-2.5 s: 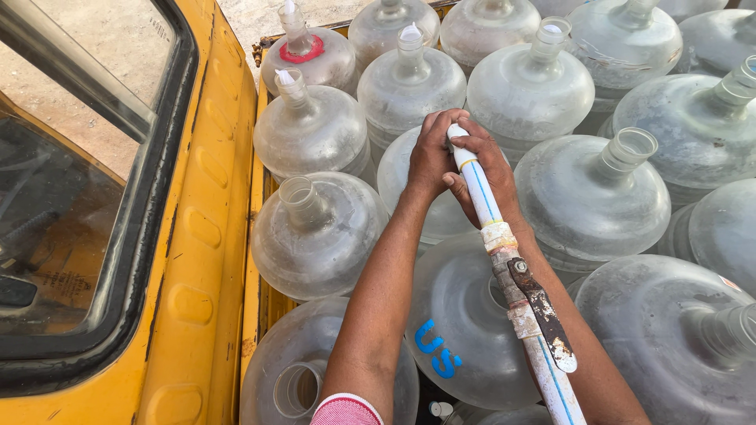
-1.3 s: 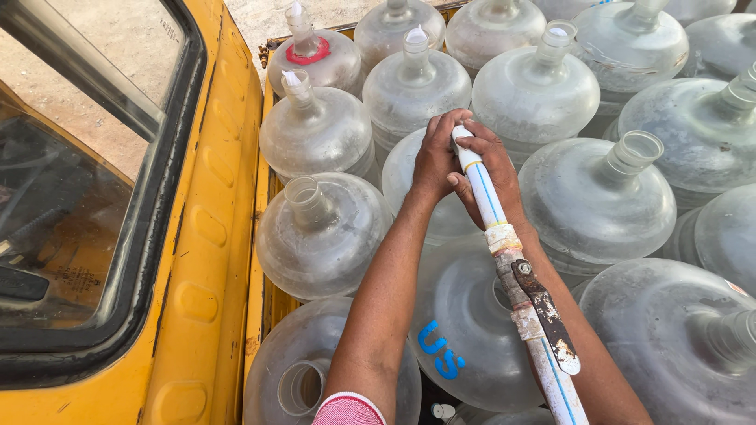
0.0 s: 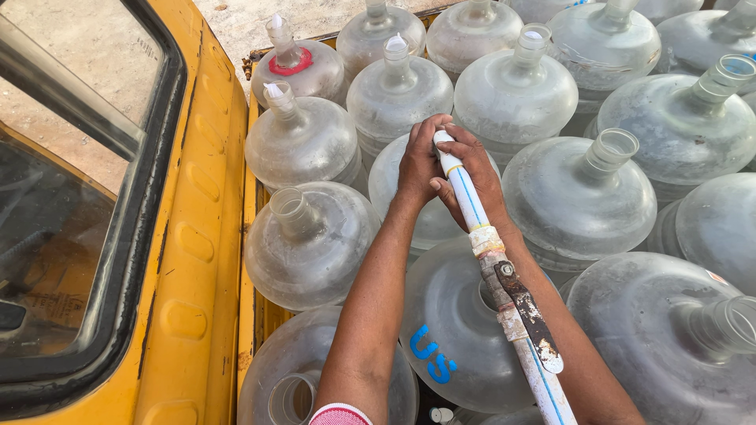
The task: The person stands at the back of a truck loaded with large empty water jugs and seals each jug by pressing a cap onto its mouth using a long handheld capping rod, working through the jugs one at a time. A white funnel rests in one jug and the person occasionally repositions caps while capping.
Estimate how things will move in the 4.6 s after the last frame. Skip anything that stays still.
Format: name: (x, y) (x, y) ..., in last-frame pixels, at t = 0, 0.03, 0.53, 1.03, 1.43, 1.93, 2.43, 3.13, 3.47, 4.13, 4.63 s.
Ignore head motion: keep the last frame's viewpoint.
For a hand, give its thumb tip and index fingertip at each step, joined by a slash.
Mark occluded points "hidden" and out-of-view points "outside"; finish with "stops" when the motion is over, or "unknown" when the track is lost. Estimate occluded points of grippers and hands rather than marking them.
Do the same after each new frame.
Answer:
white pipe with valve lever: (489, 248) (487, 248) (448, 239) (411, 230) (480, 242) (486, 242) (486, 242) (487, 241) (490, 239) (490, 228) (492, 226)

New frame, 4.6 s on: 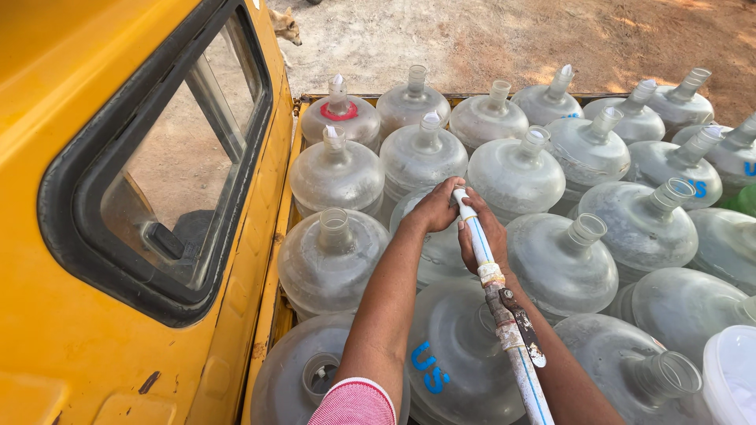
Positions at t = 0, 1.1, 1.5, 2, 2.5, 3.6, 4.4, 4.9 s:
white pipe with valve lever: (493, 279) (489, 274) (607, 297) (608, 323) (591, 330) (589, 353) (604, 332) (600, 331)
left hand: (461, 208)/(464, 177) (460, 203)/(462, 171) (577, 188)/(587, 166) (588, 232)/(594, 222) (570, 238)/(588, 212) outside (462, 204)/(446, 181) (465, 206)/(446, 184)
right hand: (463, 222)/(466, 198) (461, 220)/(466, 195) (596, 220)/(608, 189) (606, 253)/(616, 228) (594, 260)/(600, 241) (588, 260)/(596, 242) (597, 259)/(601, 238) (595, 259)/(599, 238)

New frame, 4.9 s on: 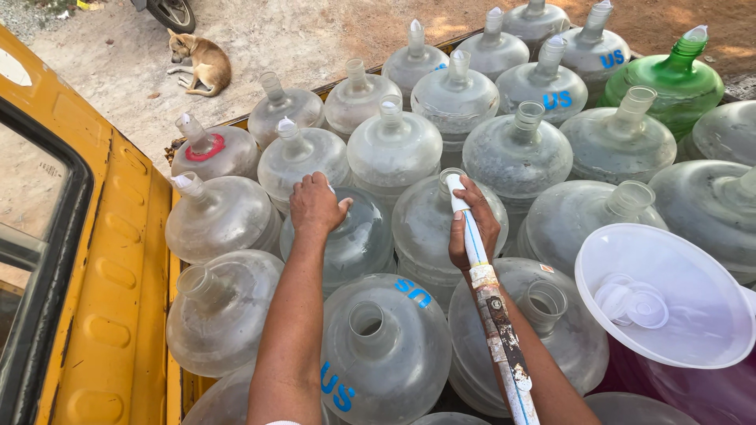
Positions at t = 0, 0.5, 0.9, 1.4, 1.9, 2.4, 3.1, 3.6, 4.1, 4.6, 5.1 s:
left hand: (347, 201)/(323, 185) (403, 207)/(398, 159) (461, 193)/(463, 170) (463, 196)/(468, 169) stops

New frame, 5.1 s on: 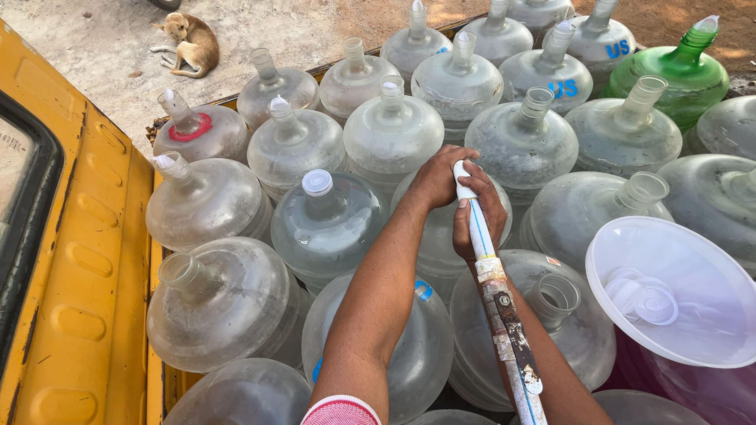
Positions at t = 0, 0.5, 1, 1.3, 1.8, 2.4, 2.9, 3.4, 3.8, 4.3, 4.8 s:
white pipe with valve lever: (491, 274) (490, 273) (490, 273) (490, 274) (490, 274) (490, 275) (489, 275) (488, 276) (485, 278) (476, 305) (473, 302)
left hand: (466, 184)/(476, 155) (466, 185)/(476, 156) (466, 186)/(476, 157) (467, 186)/(476, 156) (467, 186)/(477, 156) (466, 185)/(476, 155) (465, 185)/(475, 156) (466, 185)/(475, 156) (460, 177)/(475, 153) (616, 279)/(645, 269) (625, 294)/(628, 294)

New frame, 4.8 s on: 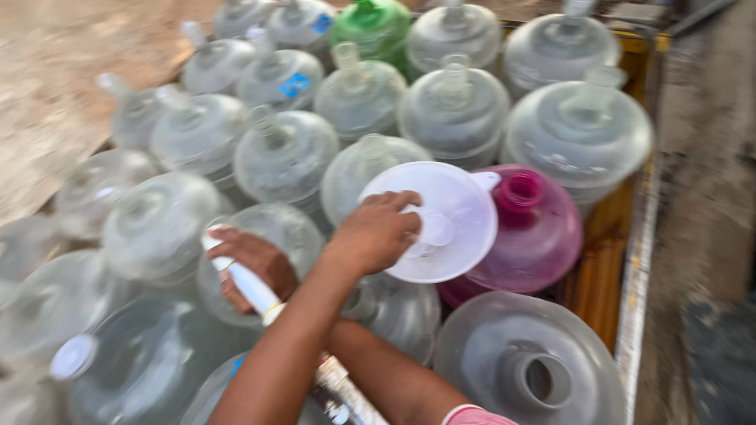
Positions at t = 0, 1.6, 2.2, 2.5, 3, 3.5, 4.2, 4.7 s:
white pipe with valve lever: (301, 340) (318, 332) (307, 308) (305, 308) (305, 307) (306, 307) (307, 309) (312, 315)
white plastic jug cap: hidden (150, 249) (180, 245) (189, 241) (202, 233) stops
left hand: (406, 239)/(408, 236) (160, 242)/(147, 235) (149, 229)/(179, 224) (156, 223)/(191, 218) (205, 219)/(204, 219) (212, 219)/(211, 226) (217, 217)/(211, 224) (218, 217)/(211, 222)
right hand: (230, 274)/(213, 255) (242, 265)/(221, 247) (240, 261)/(217, 244) stops

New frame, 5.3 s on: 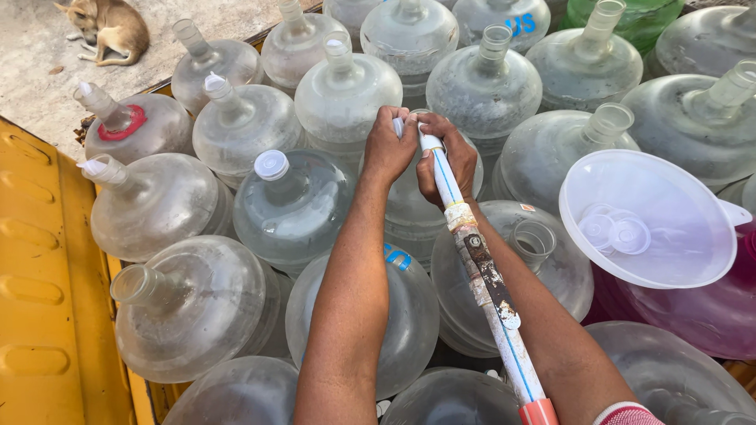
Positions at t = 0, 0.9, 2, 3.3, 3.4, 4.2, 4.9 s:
left hand: (413, 117)/(402, 116) (412, 119)/(401, 119) (406, 103)/(402, 107) (415, 117)/(400, 122) stops

